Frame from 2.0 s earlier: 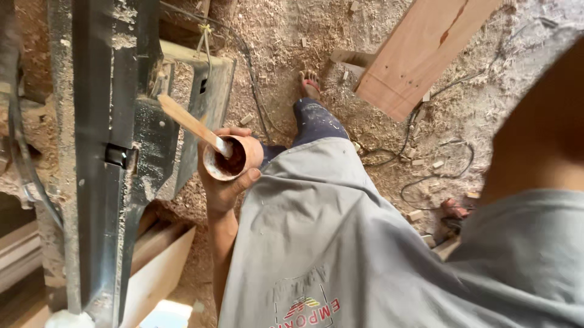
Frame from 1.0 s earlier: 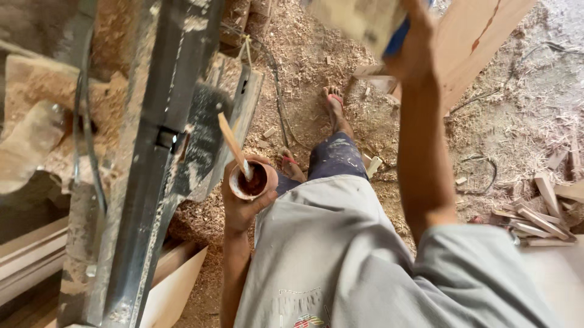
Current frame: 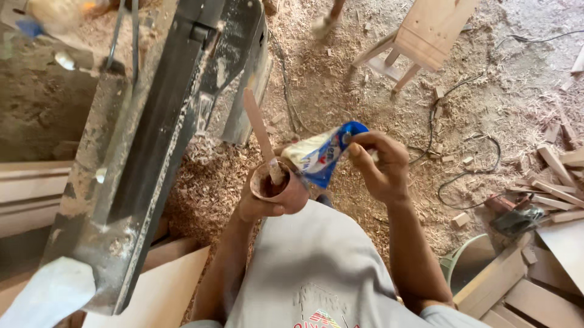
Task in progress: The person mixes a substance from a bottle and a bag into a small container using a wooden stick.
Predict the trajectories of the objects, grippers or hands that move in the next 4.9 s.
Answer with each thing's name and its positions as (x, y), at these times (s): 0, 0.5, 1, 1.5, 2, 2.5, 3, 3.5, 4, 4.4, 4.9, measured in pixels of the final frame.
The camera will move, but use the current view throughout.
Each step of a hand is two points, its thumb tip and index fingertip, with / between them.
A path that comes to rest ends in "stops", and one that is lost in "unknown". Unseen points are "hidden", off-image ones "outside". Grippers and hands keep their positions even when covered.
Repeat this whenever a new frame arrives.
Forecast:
small pinkish-brown cup: (278, 186) (191, 253) outside outside (6, 269) outside stops
flat wooden stirring stick: (262, 136) (201, 169) (115, 239) (23, 261) (52, 207) (57, 203) (61, 201) (68, 194) (73, 203) (77, 205) (79, 204)
blue and white glue pouch: (321, 153) (258, 179) (185, 199) (97, 208) (106, 198) (133, 203) (130, 193) (131, 191) (140, 183) (116, 195) (117, 191)
left hand: (281, 207)/(289, 156) (247, 238)/(251, 193) (198, 293)/(183, 248) (107, 278)/(58, 264) (106, 206)/(63, 220) (99, 241)/(70, 237) (71, 244)/(50, 240) (49, 220)/(45, 209) (63, 227)/(54, 221) (61, 230)/(59, 222) (59, 232)/(58, 218)
right hand: (347, 149)/(345, 132) (257, 221)/(257, 125) (196, 236)/(171, 179) (98, 234)/(93, 199) (113, 229)/(108, 198) (148, 217)/(127, 201) (143, 202)/(121, 186) (142, 199)/(127, 181) (152, 183)/(131, 173) (132, 202)/(96, 186) (129, 193)/(100, 184)

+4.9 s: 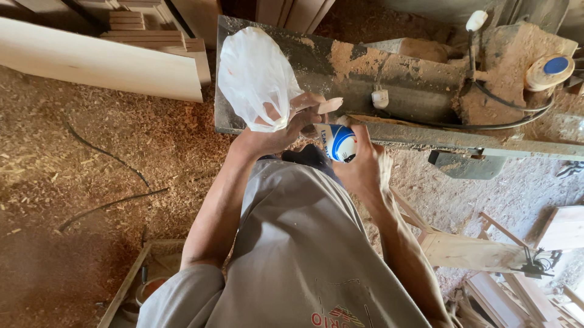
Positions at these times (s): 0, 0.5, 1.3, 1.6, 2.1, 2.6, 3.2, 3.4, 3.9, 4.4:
flat wooden stirring stick: (326, 108) (326, 110) (324, 110) (323, 104) (320, 97) (320, 100) (313, 95) (308, 89) (297, 85) (294, 78)
blue and white glue pouch: (338, 143) (341, 144) (343, 143) (343, 142) (344, 142) (347, 141) (347, 142) (349, 141) (355, 132) (351, 136)
left hand: (314, 112)/(320, 98) (317, 116)/(320, 101) (315, 122)/(322, 97) (312, 116)/(317, 95) (307, 105)/(317, 93) (303, 108)/(318, 93) (303, 105)/(312, 93) (299, 100)/(309, 87) (293, 92)/(303, 79) (289, 86)/(299, 70)
right hand: (333, 151)/(347, 132) (340, 158)/(352, 136) (343, 159)/(355, 136) (344, 159)/(356, 135) (343, 158)/(358, 137) (346, 155)/(362, 136) (346, 152)/(362, 138) (347, 152)/(363, 137) (356, 143)/(374, 126) (349, 147)/(368, 132)

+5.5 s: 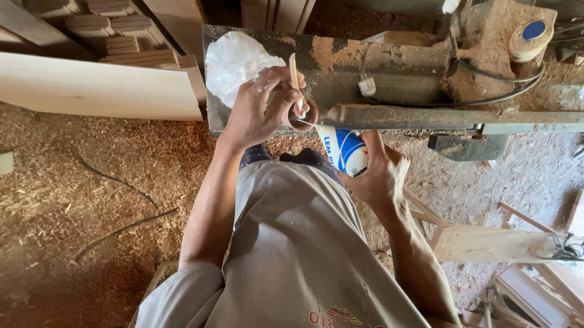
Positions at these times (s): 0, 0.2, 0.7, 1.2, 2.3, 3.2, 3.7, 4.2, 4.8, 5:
flat wooden stirring stick: (296, 84) (298, 84) (303, 84) (295, 77) (288, 75) (295, 77) (294, 79) (293, 81) (294, 85) (294, 87)
blue and white glue pouch: (344, 150) (346, 150) (349, 154) (349, 152) (353, 150) (358, 159) (358, 158) (354, 158) (348, 146) (348, 144)
left hand: (298, 93)/(299, 79) (299, 94)/(302, 80) (301, 91)/(307, 81) (296, 85)/(298, 70) (289, 80)/(289, 66) (293, 83)/(297, 69) (292, 85)/(295, 70) (293, 86)/(295, 72) (294, 89)/(297, 76) (295, 91)/(298, 79)
right hand: (341, 164)/(360, 142) (345, 164)/(362, 141) (344, 160)/(365, 145) (342, 162)/(364, 144) (349, 161)/(370, 144) (353, 165)/(374, 156) (355, 163)/(375, 156) (350, 165)/(371, 155) (346, 155)/(362, 141) (343, 151)/(358, 139)

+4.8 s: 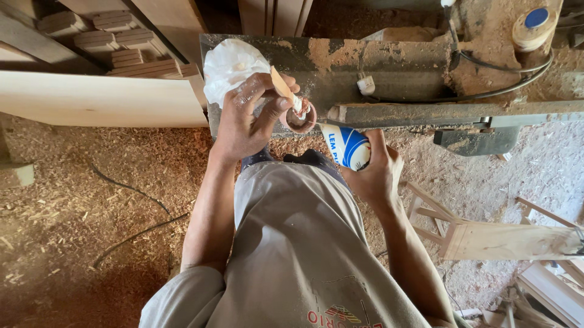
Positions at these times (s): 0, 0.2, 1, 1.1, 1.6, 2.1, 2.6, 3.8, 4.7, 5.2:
flat wooden stirring stick: (287, 91) (287, 93) (292, 96) (293, 97) (298, 102) (296, 118) (295, 124) (318, 122) (326, 106) (335, 102)
blue and white glue pouch: (347, 147) (347, 145) (341, 146) (342, 147) (339, 143) (345, 131) (406, 145) (337, 62) (340, 51) (340, 51)
left hand: (287, 95)/(289, 83) (288, 97)/(290, 85) (291, 100)/(294, 93) (293, 101)/(294, 92) (297, 108)/(301, 99) (294, 123)/(303, 117) (286, 128)/(298, 121) (321, 127)/(322, 117) (318, 125)/(303, 96) (319, 124)/(312, 94)
right hand: (346, 156)/(360, 141) (342, 152)/(357, 139) (340, 155)/(351, 143) (339, 153)/(351, 144) (338, 155)/(350, 138) (340, 141)/(355, 127) (395, 145)/(398, 115) (362, 79)/(370, 47) (331, 100)/(329, 114) (339, 99)/(333, 122)

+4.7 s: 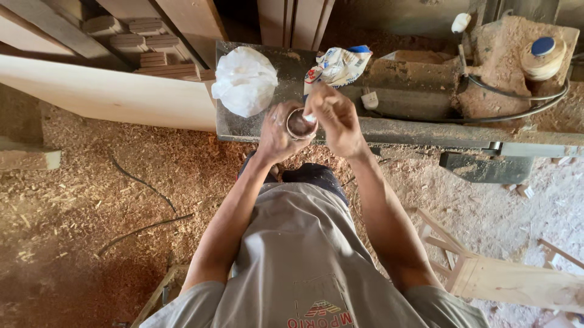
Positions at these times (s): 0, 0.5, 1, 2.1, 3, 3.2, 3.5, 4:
small pinkish-brown cup: (300, 124) (303, 119) (305, 125) (310, 126) stops
flat wooden stirring stick: (313, 111) (324, 108) (333, 115) (336, 122) (343, 122) (343, 119) (331, 130) (345, 126)
left hand: (313, 132)/(298, 104) (314, 131)/(307, 102) (313, 139)/(311, 109) (316, 139)/(317, 109) (315, 143)/(319, 109) (317, 141)/(319, 110) (317, 140)/(320, 109) (312, 147)/(319, 110)
right hand: (316, 105)/(316, 118) (326, 106)/(322, 128) (346, 98)/(339, 121) (335, 109)/(330, 130) (338, 104)/(332, 124) (348, 106)/(337, 128) (343, 110)/(336, 129) (327, 118)/(326, 131)

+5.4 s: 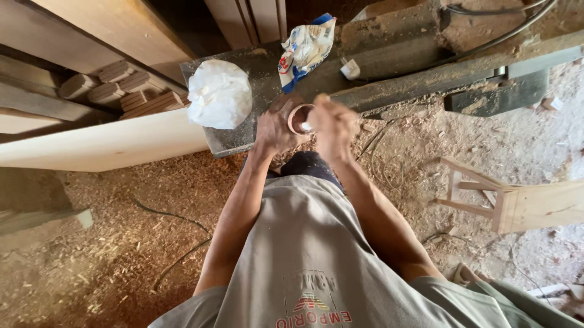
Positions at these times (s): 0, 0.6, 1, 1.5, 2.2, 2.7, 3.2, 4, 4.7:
small pinkish-brown cup: (302, 119) (304, 130) (308, 146) (316, 154) (322, 139) (316, 156) (321, 146) (317, 149) (320, 141)
flat wooden stirring stick: (318, 123) (329, 132) (337, 151) (338, 153) (375, 161) (355, 167) (361, 143) (360, 148) (371, 142)
left hand: (311, 132)/(302, 100) (312, 147)/(313, 115) (316, 166)/(325, 135) (305, 177)/(327, 148) (332, 151)/(328, 120) (320, 181)/(333, 143) (325, 161)/(329, 133) (321, 174)/(328, 132) (331, 145)/(325, 117)
right hand: (326, 104)/(328, 124) (325, 127)/(325, 138) (328, 145)/(326, 149) (334, 144)/(326, 148) (378, 147)/(366, 165) (336, 149)/(348, 165) (359, 122)/(356, 148) (327, 162)/(336, 171) (389, 113)/(377, 140)

